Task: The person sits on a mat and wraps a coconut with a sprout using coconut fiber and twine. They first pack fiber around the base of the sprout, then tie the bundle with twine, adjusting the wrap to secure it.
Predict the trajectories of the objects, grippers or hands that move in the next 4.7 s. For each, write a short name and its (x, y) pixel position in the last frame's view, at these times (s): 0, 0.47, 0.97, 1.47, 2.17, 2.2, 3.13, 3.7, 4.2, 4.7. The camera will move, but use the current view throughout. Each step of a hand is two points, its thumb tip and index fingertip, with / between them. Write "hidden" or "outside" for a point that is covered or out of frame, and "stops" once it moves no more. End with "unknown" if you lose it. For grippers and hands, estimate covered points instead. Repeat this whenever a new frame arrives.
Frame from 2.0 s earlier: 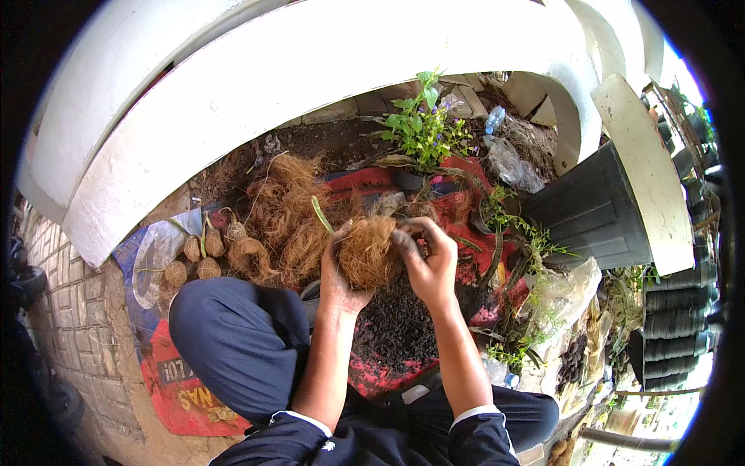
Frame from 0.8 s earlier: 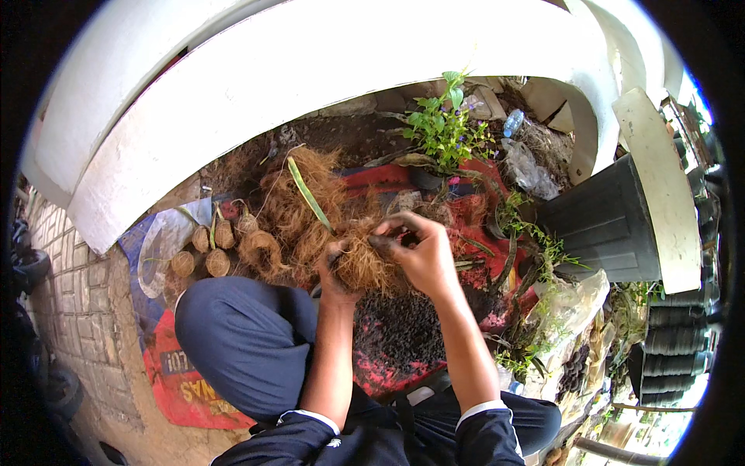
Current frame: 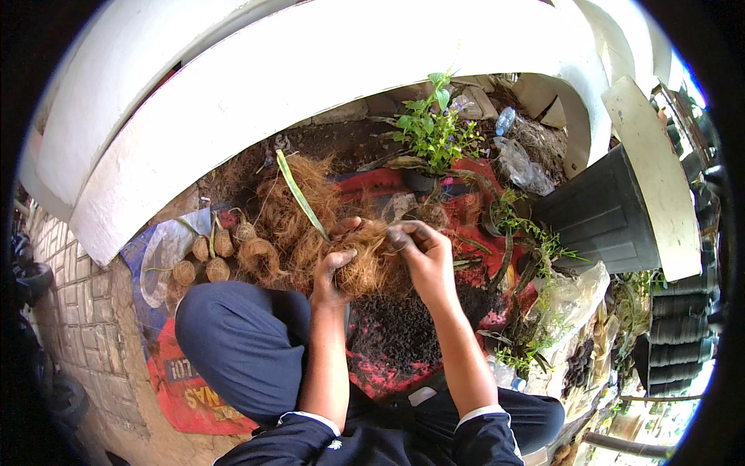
fiber-wrapped ball with green sprout: (364, 259) (364, 264) (367, 270) (383, 253) (382, 261) (388, 256) (374, 256) (374, 261) (388, 265) (380, 266)
left hand: (344, 257)/(357, 217) (359, 267)/(367, 221) (347, 238)/(367, 222) (354, 231)/(384, 221) (344, 240)/(374, 221) (344, 239)/(379, 222) (343, 236)/(360, 227) (356, 239)/(361, 223) (360, 231)/(385, 216) (355, 242)/(380, 230)
right hand: (391, 234)/(391, 230) (373, 267)/(370, 246) (352, 296)/(362, 254) (381, 249)/(386, 234) (379, 261)/(385, 236) (387, 252)/(393, 233) (368, 260)/(373, 230) (390, 246)/(380, 236) (389, 255)/(392, 245) (367, 291)/(367, 257)

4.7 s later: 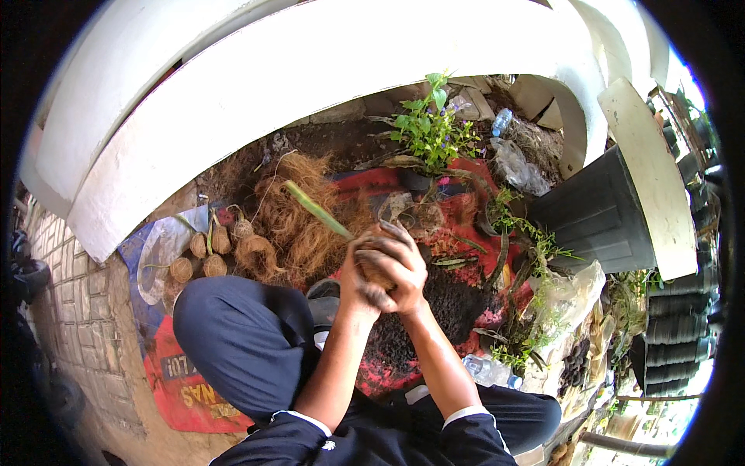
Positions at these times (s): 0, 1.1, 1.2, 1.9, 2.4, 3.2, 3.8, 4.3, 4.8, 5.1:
fiber-wrapped ball with green sprout: (377, 261) (377, 266) (379, 267) (374, 236) (338, 232) (355, 250) (354, 249) (361, 254) (364, 248) (364, 247)
left hand: (353, 238)/(377, 227) (354, 238)/(376, 225) (359, 237)/(381, 222) (344, 210)/(372, 207) (320, 206)/(337, 201) (332, 227)/(352, 221) (333, 228)/(354, 215) (347, 220)/(369, 207) (349, 219)/(369, 208) (334, 219)/(371, 209)
right hand: (363, 285)/(364, 251) (364, 279)/(368, 242) (365, 271)/(369, 247) (381, 228)/(383, 218) (344, 215)/(342, 196) (341, 262)/(345, 233) (349, 259)/(353, 210) (376, 223)/(368, 211) (363, 240)/(365, 229) (383, 215)/(371, 194)

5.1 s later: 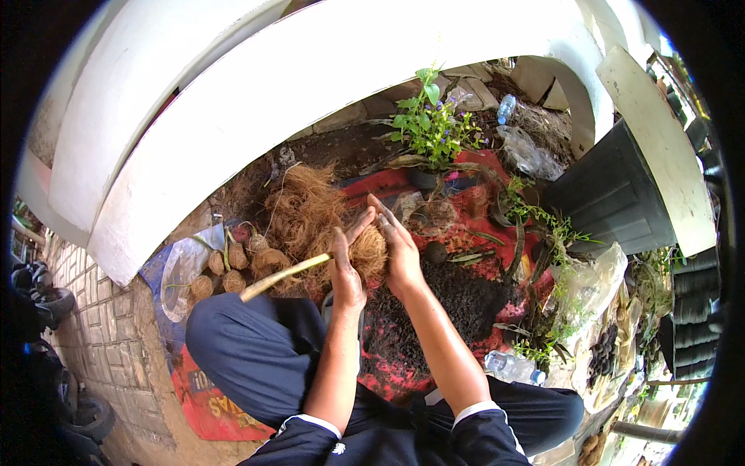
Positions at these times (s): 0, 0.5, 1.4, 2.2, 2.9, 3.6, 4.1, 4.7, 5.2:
fiber-wrapped ball with green sprout: (368, 252) (372, 253) (376, 260) (384, 267) (378, 270) (367, 261) (380, 265) (379, 258) (374, 254)
left hand: (333, 228)/(371, 214) (339, 229)/(351, 223) (346, 225)/(377, 213) (362, 233)/(390, 221) (350, 236)/(372, 228) (331, 230)/(363, 221) (354, 233)/(382, 222) (346, 232)/(379, 224) (351, 237)/(368, 222)
right hand: (384, 219)/(372, 199) (372, 245)/(371, 210) (370, 262)/(368, 244) (375, 267)/(375, 254) (365, 278)/(365, 259) (363, 287)/(362, 257) (364, 266)/(371, 243) (370, 251)/(371, 237) (370, 260)/(373, 235)

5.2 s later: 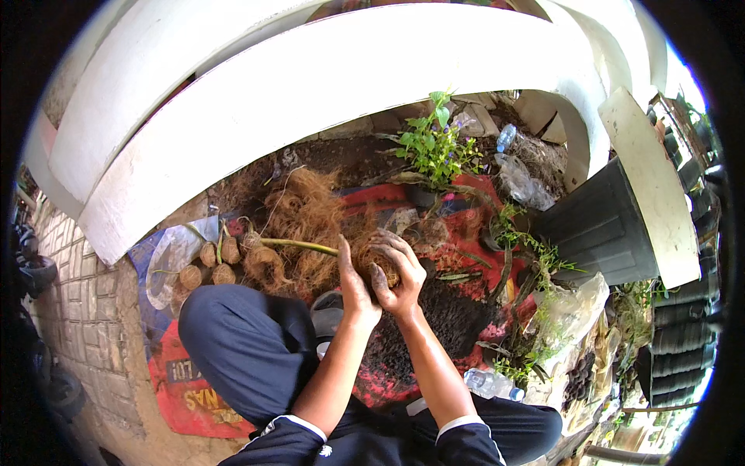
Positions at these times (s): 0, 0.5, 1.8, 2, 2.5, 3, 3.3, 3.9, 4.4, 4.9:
fiber-wrapped ball with green sprout: (375, 261) (379, 261) (375, 268) (377, 268) (369, 266) (374, 274) (374, 268) (379, 263) (384, 271) (374, 277)
left hand: (353, 243)/(370, 231) (371, 246)/(371, 244) (349, 243)/(384, 237) (354, 248)/(378, 245) (350, 244)/(371, 240) (353, 248)/(378, 238) (349, 245)/(375, 235) (353, 242)/(383, 235) (367, 246)/(391, 239) (353, 255)/(372, 242)
right hand: (372, 267)/(377, 243) (382, 253)/(385, 238) (395, 249)/(389, 243) (383, 275)/(381, 234) (392, 277)/(385, 229) (363, 277)/(364, 258) (396, 247)/(378, 221) (385, 258)/(388, 245) (374, 267)/(379, 254) (362, 284)/(364, 263)

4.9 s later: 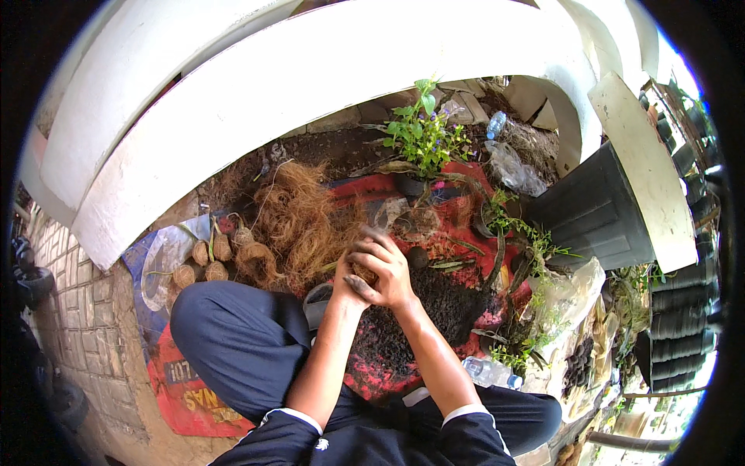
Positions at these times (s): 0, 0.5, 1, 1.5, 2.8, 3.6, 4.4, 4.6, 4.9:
left hand: (343, 246)/(361, 232) (343, 242)/(364, 233) (352, 236)/(378, 228) (349, 242)/(371, 231) (353, 239)/(371, 227) (346, 245)/(376, 232) (361, 239)/(382, 233) (347, 241)/(372, 230) (345, 232)/(382, 224)
right hand: (351, 275)/(353, 253) (378, 233)/(367, 216) (378, 248)/(380, 244) (356, 274)/(360, 251) (373, 239)/(367, 234) (357, 271)/(357, 248) (367, 262)/(370, 250) (360, 257)/(359, 243) (379, 250)/(374, 244)

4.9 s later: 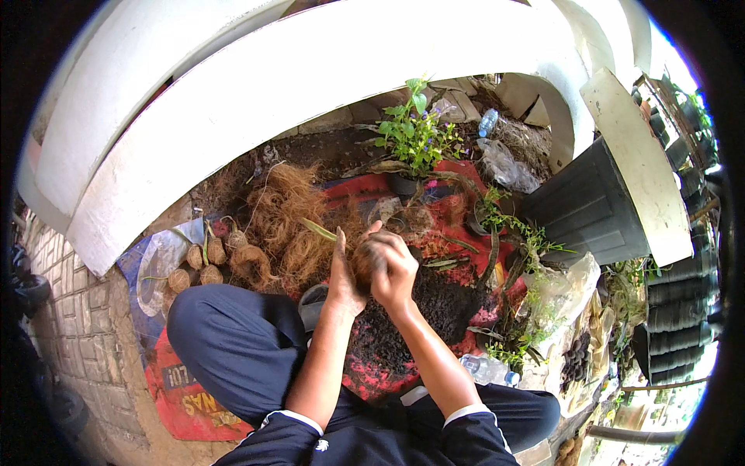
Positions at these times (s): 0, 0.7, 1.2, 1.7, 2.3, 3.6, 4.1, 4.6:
fiber-wrapped ball with green sprout: (369, 259) (368, 255) (364, 259) (356, 256) (353, 262) (352, 252) stops
left hand: (338, 233)/(374, 224) (343, 231)/(370, 223) (345, 236)/(363, 228) (340, 238)/(351, 239) (350, 238)/(363, 247) (342, 231)/(349, 239) (341, 242)/(354, 241) (343, 239)/(358, 240)
right hand: (372, 250)/(367, 244) (379, 239)/(372, 233) (360, 251)/(361, 238) (367, 240)/(363, 229) (363, 251)/(353, 244) (361, 243)/(362, 238) (353, 246)/(356, 237) (351, 252)/(354, 243)

